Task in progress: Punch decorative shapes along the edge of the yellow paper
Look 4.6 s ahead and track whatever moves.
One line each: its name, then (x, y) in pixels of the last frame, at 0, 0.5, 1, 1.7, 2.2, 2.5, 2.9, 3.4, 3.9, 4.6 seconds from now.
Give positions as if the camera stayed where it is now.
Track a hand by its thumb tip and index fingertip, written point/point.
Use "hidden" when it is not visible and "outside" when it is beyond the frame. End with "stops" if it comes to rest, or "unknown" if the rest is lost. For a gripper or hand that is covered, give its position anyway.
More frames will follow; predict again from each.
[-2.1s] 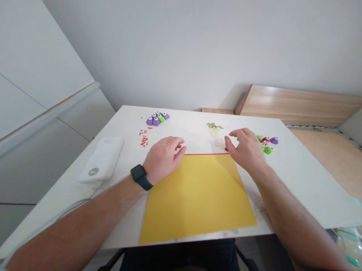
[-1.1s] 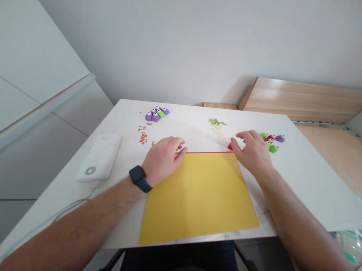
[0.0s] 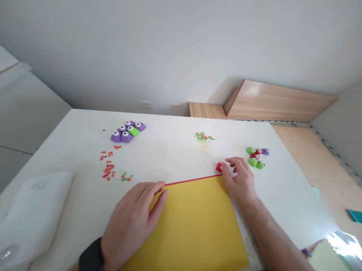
red craft paper punch: (219, 167) (219, 167) (221, 166) (223, 166) (223, 166) (222, 166) (223, 164) (227, 162) stops

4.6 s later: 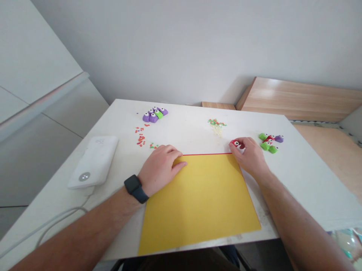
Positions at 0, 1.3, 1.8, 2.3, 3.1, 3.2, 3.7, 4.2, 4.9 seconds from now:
yellow paper sheet: (200, 199) (196, 193) stops
left hand: (186, 163)/(182, 159) (180, 154)/(182, 154) (178, 152)/(179, 155) (178, 152)/(179, 155) (177, 152)/(179, 155) (177, 152)/(179, 155) (177, 152)/(178, 155) (179, 153)/(179, 156) (180, 153)/(180, 157)
right hand: (232, 145)/(234, 143) (238, 140)/(241, 136) (239, 140)/(238, 137) (239, 141)/(236, 138) (236, 145)/(235, 140) (236, 145)/(235, 140) (235, 146)/(234, 140) (232, 147)/(231, 142) (233, 148)/(231, 144)

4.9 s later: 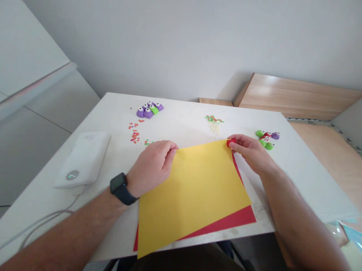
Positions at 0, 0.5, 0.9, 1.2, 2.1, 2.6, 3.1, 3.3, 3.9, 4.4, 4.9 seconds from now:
right hand: (230, 145)/(229, 140) (229, 145)/(228, 142) (228, 145)/(228, 143) (226, 146)/(227, 144) (227, 144)/(226, 140) (228, 144)/(227, 139) (228, 144)/(227, 139) (228, 144)/(227, 138) (229, 143)/(226, 138) (232, 138)/(229, 135) (233, 135)/(230, 135)

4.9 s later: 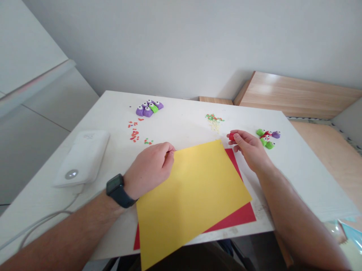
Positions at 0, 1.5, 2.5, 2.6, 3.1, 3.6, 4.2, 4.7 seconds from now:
yellow paper sheet: (189, 193) (188, 199) (180, 194) (181, 195) (185, 194) (189, 193) stops
red craft paper punch: (233, 137) (235, 138) (235, 138) (235, 138) (235, 142) (240, 148) (242, 153) (242, 157)
right hand: (233, 134)/(230, 134) (244, 127)/(231, 139) (242, 127)/(232, 139) (242, 127)/(233, 139) (235, 139)/(232, 137) (235, 140)/(233, 143) (239, 147)/(235, 148) (237, 149)/(235, 153)

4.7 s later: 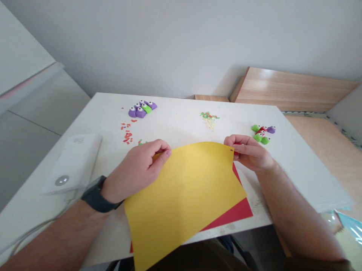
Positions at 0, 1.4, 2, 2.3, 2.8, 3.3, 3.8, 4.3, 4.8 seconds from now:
yellow paper sheet: (184, 195) (171, 218) (171, 218) (171, 218) (171, 218) (170, 219) (170, 218) (171, 214) (166, 215)
red craft paper punch: (236, 154) (217, 161) (216, 161) (216, 161) (222, 151) (229, 138) (230, 139) (217, 144) (212, 148)
left hand: (171, 153)/(169, 156) (197, 170)/(199, 171) (197, 171)/(199, 171) (196, 172)/(200, 172) (196, 170)/(199, 170) (196, 171)/(199, 170) (194, 168)/(197, 167) (186, 155)/(185, 150) (187, 153)/(188, 153)
right hand: (231, 147)/(230, 150) (204, 165)/(206, 168) (203, 165)/(206, 169) (204, 165)/(207, 169) (210, 148)/(211, 152) (222, 137)/(218, 136) (224, 138)/(220, 136) (218, 144)/(211, 137) (211, 154)/(208, 142)

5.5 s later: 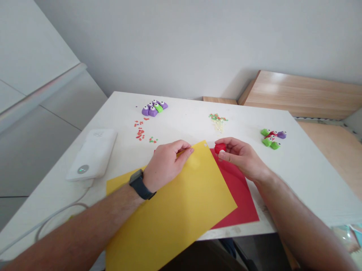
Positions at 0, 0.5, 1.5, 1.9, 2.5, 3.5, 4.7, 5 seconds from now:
red craft paper punch: (220, 148) (217, 150) (216, 150) (215, 151) (213, 155) stops
left hand: (194, 150)/(193, 152) (195, 152)/(195, 154) (196, 153)/(196, 154) (196, 153)/(197, 155) (198, 154)/(199, 156) (199, 155)/(200, 157) stops
right hand: (219, 155)/(217, 144) (215, 155)/(213, 146) (214, 155)/(213, 147) (213, 156)/(212, 148) (211, 160)/(209, 150) (211, 160)/(209, 154) stops

